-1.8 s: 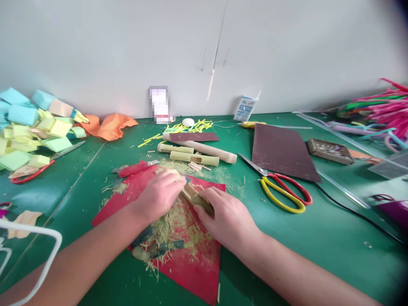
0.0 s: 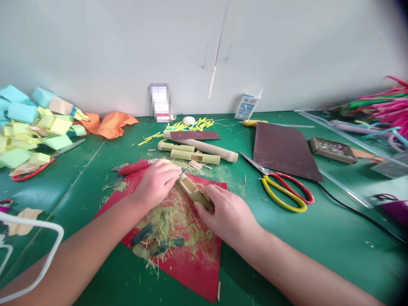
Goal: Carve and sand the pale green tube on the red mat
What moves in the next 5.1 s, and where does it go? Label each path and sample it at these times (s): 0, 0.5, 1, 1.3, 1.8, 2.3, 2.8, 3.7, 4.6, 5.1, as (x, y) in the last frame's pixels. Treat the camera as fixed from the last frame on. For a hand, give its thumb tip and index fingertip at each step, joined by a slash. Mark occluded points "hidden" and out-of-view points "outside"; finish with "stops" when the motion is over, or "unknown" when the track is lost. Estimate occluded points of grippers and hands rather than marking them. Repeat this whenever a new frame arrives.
small blue-gray scraper blade: (182, 173) (181, 169) (178, 167) (186, 178) (188, 179) (188, 179) (186, 178) (179, 169) (184, 177) (179, 171)

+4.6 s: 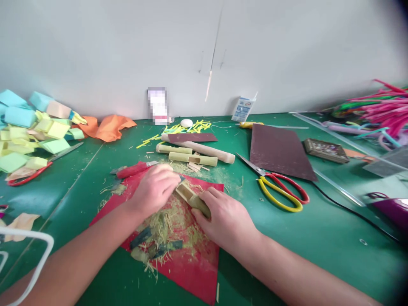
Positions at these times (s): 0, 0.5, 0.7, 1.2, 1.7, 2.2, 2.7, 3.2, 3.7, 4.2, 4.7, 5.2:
small blue-gray scraper blade: (182, 178) (177, 173) (182, 179) (178, 175) (180, 174) (186, 179) (185, 178) (184, 177) (175, 170) (178, 172) (188, 181) (194, 190)
left hand: (176, 182)/(182, 181) (176, 180)/(181, 182) (177, 182)/(183, 183) (173, 178)/(178, 177) (177, 179)/(183, 178) (178, 182)/(185, 178) (179, 182)/(187, 178) (178, 183)/(184, 177) (175, 178)/(181, 175) (177, 180)/(183, 180) (182, 187)/(190, 184) (179, 187)/(190, 183)
right hand: (199, 209)/(203, 208) (199, 209)/(203, 207) (199, 208)/(203, 207) (199, 207)/(203, 207) (200, 205)/(201, 202) (199, 201)/(203, 204) (199, 199)/(201, 202) (200, 205)/(202, 205) (201, 204)/(204, 207) stops

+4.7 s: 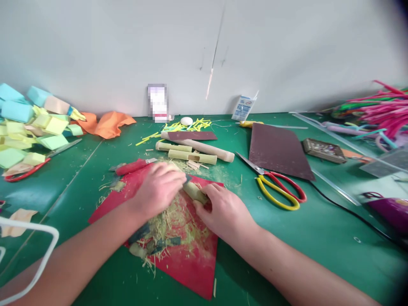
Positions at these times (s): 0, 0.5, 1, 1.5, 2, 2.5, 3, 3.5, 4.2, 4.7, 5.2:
small blue-gray scraper blade: (187, 178) (193, 187) (170, 170) (171, 165) (173, 165) (175, 167) (175, 174) (171, 166) (184, 180) (173, 169) (173, 168)
left hand: (182, 185)/(189, 181) (178, 185)/(189, 181) (171, 170)/(178, 167) (169, 168)/(172, 164) (168, 167)/(171, 166) (174, 175)/(176, 175) (174, 176)/(181, 172) (169, 167)/(173, 166) (180, 182)/(185, 180) (173, 171)/(178, 167) (172, 170)/(176, 167)

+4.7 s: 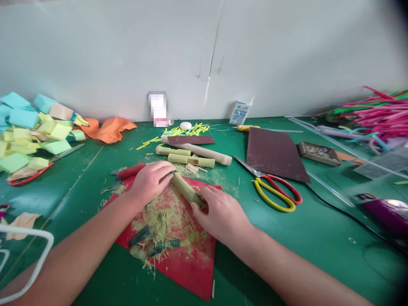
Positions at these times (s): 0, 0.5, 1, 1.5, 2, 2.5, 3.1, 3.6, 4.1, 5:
pale green bamboo tube with a slot: (188, 192) (189, 192) (191, 196) (189, 192) (190, 195) (194, 199) (195, 199) (188, 192) (189, 190) (192, 198)
small blue-gray scraper blade: (173, 173) (173, 171) (187, 188) (175, 174) (185, 186) (190, 193) (189, 195) (179, 181) (174, 173) (188, 192)
left hand: (173, 174)/(178, 171) (172, 173)/(176, 170) (183, 185)/(186, 184) (180, 182)/(183, 181) (182, 186)/(187, 185) (182, 187)/(189, 186) (179, 186)/(187, 182) (179, 186)/(187, 184) (180, 184)/(185, 182) (180, 186)/(188, 183)

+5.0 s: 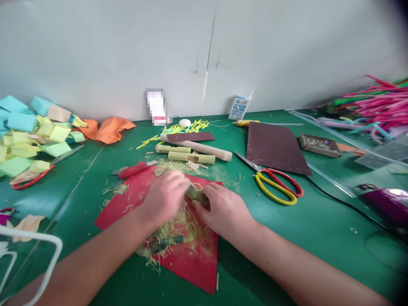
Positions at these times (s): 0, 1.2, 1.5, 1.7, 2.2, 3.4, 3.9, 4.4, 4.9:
pale green bamboo tube with a slot: (193, 193) (186, 179) (188, 185) (191, 188) (190, 186) (190, 188) (190, 193) (192, 193) (188, 187)
small blue-gray scraper blade: (189, 187) (165, 164) (170, 168) (187, 183) (174, 174) (173, 170) (187, 184) (188, 186) (172, 167)
left hand: (181, 181)/(189, 178) (163, 165)/(167, 163) (169, 168)/(174, 167) (181, 181)/(186, 180) (177, 176)/(181, 176) (172, 171)/(177, 169) (183, 185)/(189, 183) (179, 185)/(188, 183) (176, 176)/(181, 176)
right hand: (199, 199)/(205, 202) (201, 191)/(198, 185) (200, 196)/(201, 194) (200, 196)/(202, 198) (200, 196)/(200, 195) (198, 202)/(202, 197) (197, 204)/(199, 203) (199, 201)/(206, 206) (196, 201)/(206, 207)

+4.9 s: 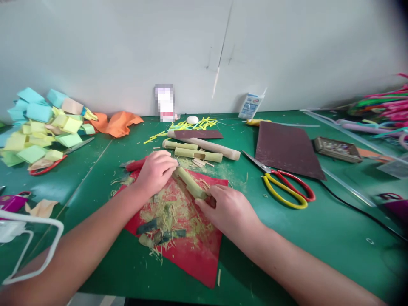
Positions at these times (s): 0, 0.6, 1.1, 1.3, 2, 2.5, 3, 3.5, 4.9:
small blue-gray scraper blade: (178, 166) (184, 174) (187, 179) (175, 163) (175, 163) (179, 162) (183, 167) hidden hidden
left hand: (182, 175)/(187, 175) (183, 178)/(189, 177) (184, 178)/(190, 176) (182, 174)/(187, 173) (180, 173)/(184, 171) (176, 166)/(181, 164) (181, 170)/(186, 167) (173, 166)/(178, 163) (164, 152)/(166, 152)
right hand: (201, 201)/(210, 207) (202, 200)/(211, 207) (203, 200)/(212, 206) (202, 200)/(211, 206) (202, 199)/(210, 206) (201, 198)/(207, 201) (193, 205)/(199, 194) (207, 178)/(206, 173) (199, 196)/(203, 193)

